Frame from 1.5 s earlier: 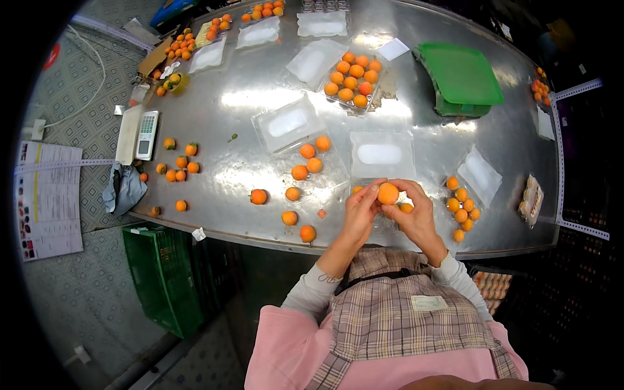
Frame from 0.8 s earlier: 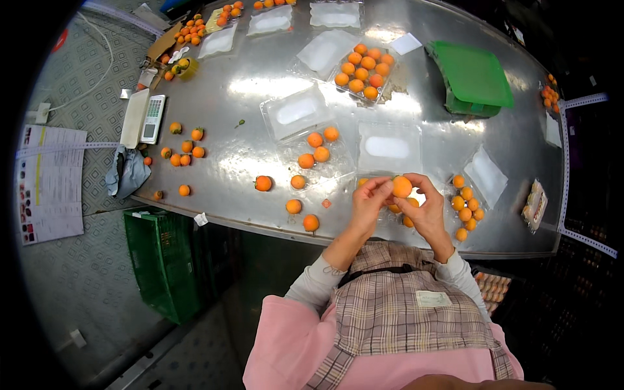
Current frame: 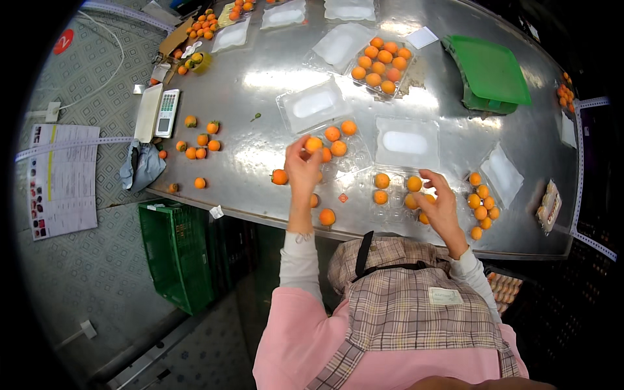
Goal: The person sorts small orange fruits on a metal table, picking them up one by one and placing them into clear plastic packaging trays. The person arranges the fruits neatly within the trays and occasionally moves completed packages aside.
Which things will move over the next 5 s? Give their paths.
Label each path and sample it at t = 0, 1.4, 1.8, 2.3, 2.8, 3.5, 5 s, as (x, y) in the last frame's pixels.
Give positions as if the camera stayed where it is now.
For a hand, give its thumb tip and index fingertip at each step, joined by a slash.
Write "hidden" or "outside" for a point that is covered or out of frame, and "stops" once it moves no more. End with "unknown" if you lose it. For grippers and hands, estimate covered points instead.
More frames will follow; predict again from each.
small orange fruit: (475, 179) (475, 179) (477, 181) (452, 194) (441, 193) (385, 196) (378, 214)
left hand: (321, 150)/(312, 139) (297, 143)/(285, 132) (387, 158)/(385, 141) (439, 199)/(440, 181) (430, 205)/(432, 180) (387, 204)/(380, 186) (370, 218)/(371, 201)
right hand: (416, 197)/(423, 172) (479, 198)/(484, 185) (468, 186)/(474, 178) (449, 206)/(456, 184) (446, 208)/(453, 188) (420, 230)/(421, 215) (483, 199)/(484, 186)

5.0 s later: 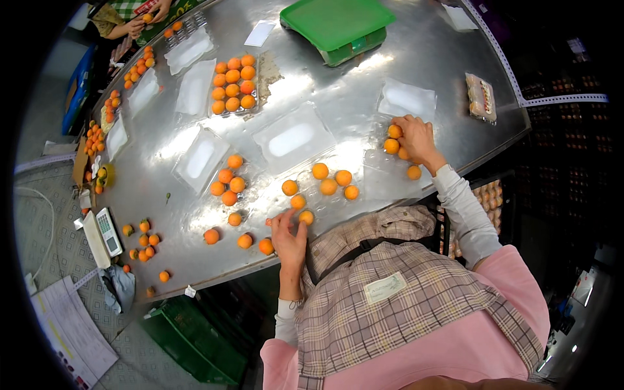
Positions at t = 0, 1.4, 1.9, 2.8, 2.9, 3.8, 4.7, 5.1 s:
small orange fruit: (395, 131) (330, 183) (312, 185) (314, 193) (295, 194) (212, 200) (248, 205) (286, 200)
left hand: (304, 224)/(294, 210) (340, 194)/(329, 172) (308, 188)/(313, 177) (327, 195)/(312, 179) (307, 199)/(290, 187) (218, 206)/(207, 195) (235, 213)/(238, 198) (296, 207)/(275, 187)
right hand: (402, 136)/(396, 124) (339, 186)/(325, 175) (342, 188)/(336, 153) (328, 201)/(317, 178) (331, 199)/(320, 173) (401, 152)/(403, 131) (405, 151)/(407, 132) (406, 154)/(410, 135)

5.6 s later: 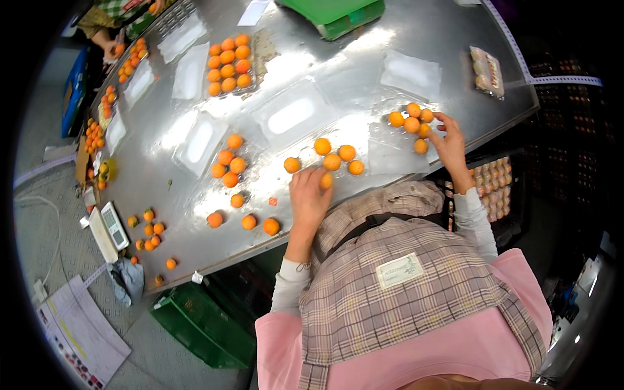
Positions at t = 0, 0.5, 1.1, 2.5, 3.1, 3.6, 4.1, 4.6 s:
small orange fruit: (411, 125) (412, 124) (392, 142) (345, 171) (248, 178) (250, 174) stops
left hand: (329, 188)/(324, 172) (329, 194)/(326, 178) (370, 173)/(360, 145) (360, 179)/(345, 158) (259, 178)/(242, 172) (263, 177)/(245, 170) (262, 177)/(246, 170) (245, 168)/(230, 170)
right hand: (429, 132)/(435, 114) (416, 138)/(413, 115) (402, 132)/(387, 138) (362, 159)/(357, 145) (377, 142)/(373, 127) (405, 129)/(404, 116) (426, 119)/(427, 109) (428, 121)/(430, 111)

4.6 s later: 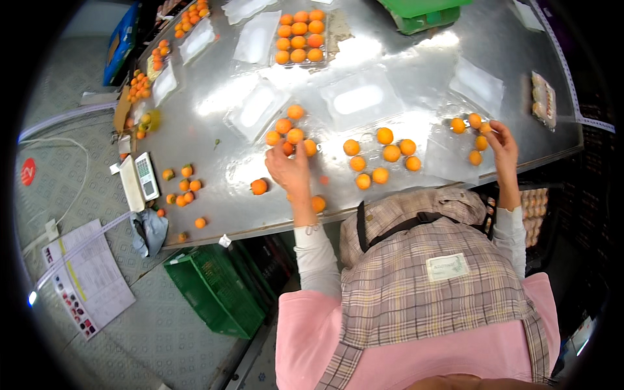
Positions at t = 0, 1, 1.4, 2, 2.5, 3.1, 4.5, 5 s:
small orange fruit: (485, 128) (485, 128) (485, 128) (484, 128) (483, 130) (422, 153) (423, 157) (409, 159)
left hand: (300, 143)/(284, 142) (331, 156)/(321, 145) (353, 151)/(344, 140) (352, 155)/(345, 144) (364, 152)/(360, 139) (422, 166)/(416, 142) (410, 167)/(406, 147) (340, 173)/(332, 162)
right hand: (484, 134)/(486, 124) (476, 148)/(483, 141) (482, 144)/(487, 139) (485, 129)/(485, 121) (478, 140)/(480, 124) (436, 168)/(432, 137) (424, 169)/(421, 146) (412, 167)/(408, 149)

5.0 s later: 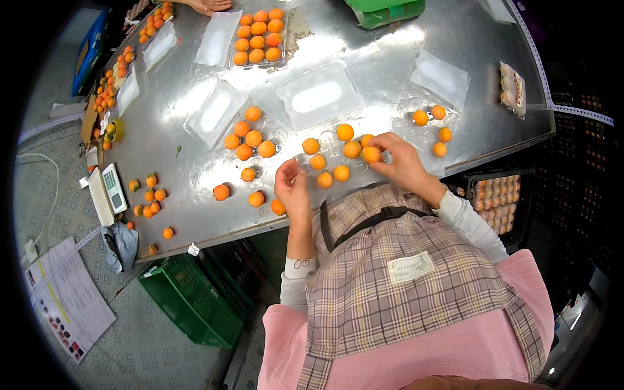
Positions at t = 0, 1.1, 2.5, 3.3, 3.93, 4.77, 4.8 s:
small orange fruit: (445, 135) (444, 134) (359, 157) (345, 153) (343, 151) (338, 132) (339, 134)
small deep orange fruit: (279, 207) (279, 207) (279, 207) (279, 207) (282, 185) (344, 154) (344, 154)
left hand: (302, 172)/(293, 161) (322, 167)/(311, 154) (347, 156)/(361, 149) (260, 202)/(253, 198) (293, 189)/(276, 179) (325, 159)/(317, 145) (317, 159)/(309, 146)
right hand: (375, 163)/(370, 144) (442, 140)/(445, 126) (377, 162)/(370, 142) (352, 161)/(346, 147) (349, 158)/(345, 146) (343, 139)/(342, 126) (343, 140)/(342, 127)

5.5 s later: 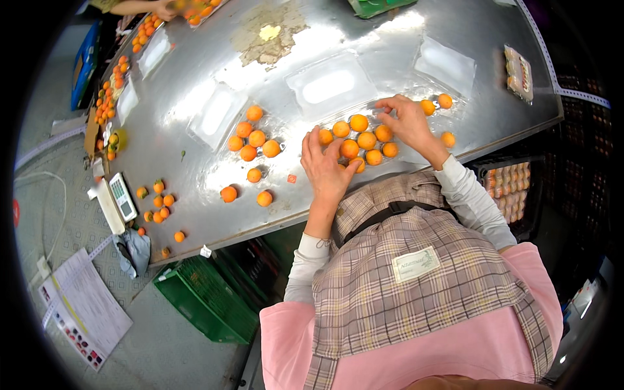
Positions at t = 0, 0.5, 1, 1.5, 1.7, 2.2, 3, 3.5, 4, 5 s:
small orange fruit: (358, 165) (358, 165) (358, 165) (358, 165) (358, 165) (358, 165) (358, 165) (358, 165) (358, 165) (342, 156)
small orange fruit: (373, 157) (373, 157) (373, 157) (373, 157) (373, 157) (373, 157) (373, 157) (373, 157) (373, 157) (357, 146)
small orange fruit: (390, 149) (390, 149) (390, 149) (390, 149) (390, 149) (390, 149) (390, 149) (390, 149) (390, 149) (371, 133)
small orange fruit: (341, 129) (341, 129) (341, 129) (341, 129) (341, 129) (341, 129) (341, 129) (341, 129) (341, 129) (331, 118)
small deep orange fruit: (349, 148) (348, 149) (348, 148) (348, 148) (348, 148) (348, 148) (348, 148) (348, 148) (348, 148) (345, 132)
small orange fruit: (264, 198) (264, 198) (264, 198) (264, 198) (263, 198) (293, 185) (309, 184) stops
small orange fruit: (445, 100) (445, 100) (445, 100) (445, 100) (445, 100) (445, 100) (442, 99) (391, 113) (377, 116) (362, 97)
clear plastic clamshell tray: (343, 114) (343, 114) (343, 114) (343, 114) (343, 114) (343, 114) (343, 114) (343, 114) (343, 114) (328, 103)
left hand: (356, 162)/(342, 141) (350, 159)/(343, 143) (348, 154)/(339, 137) (263, 202)/(247, 202) (274, 195)/(254, 194) (291, 185)/(283, 177) (310, 183)/(295, 172) (311, 178)/(299, 164) (332, 174)/(323, 158) (335, 166)/(332, 160)
right hand: (381, 116)/(379, 107) (379, 127)/(375, 117) (376, 108)/(376, 89) (428, 99)/(427, 89) (448, 116)/(448, 108) (446, 143)/(448, 130) (443, 106)/(445, 91) (393, 115)/(392, 106) (378, 100)/(379, 97) (358, 80)/(357, 77)

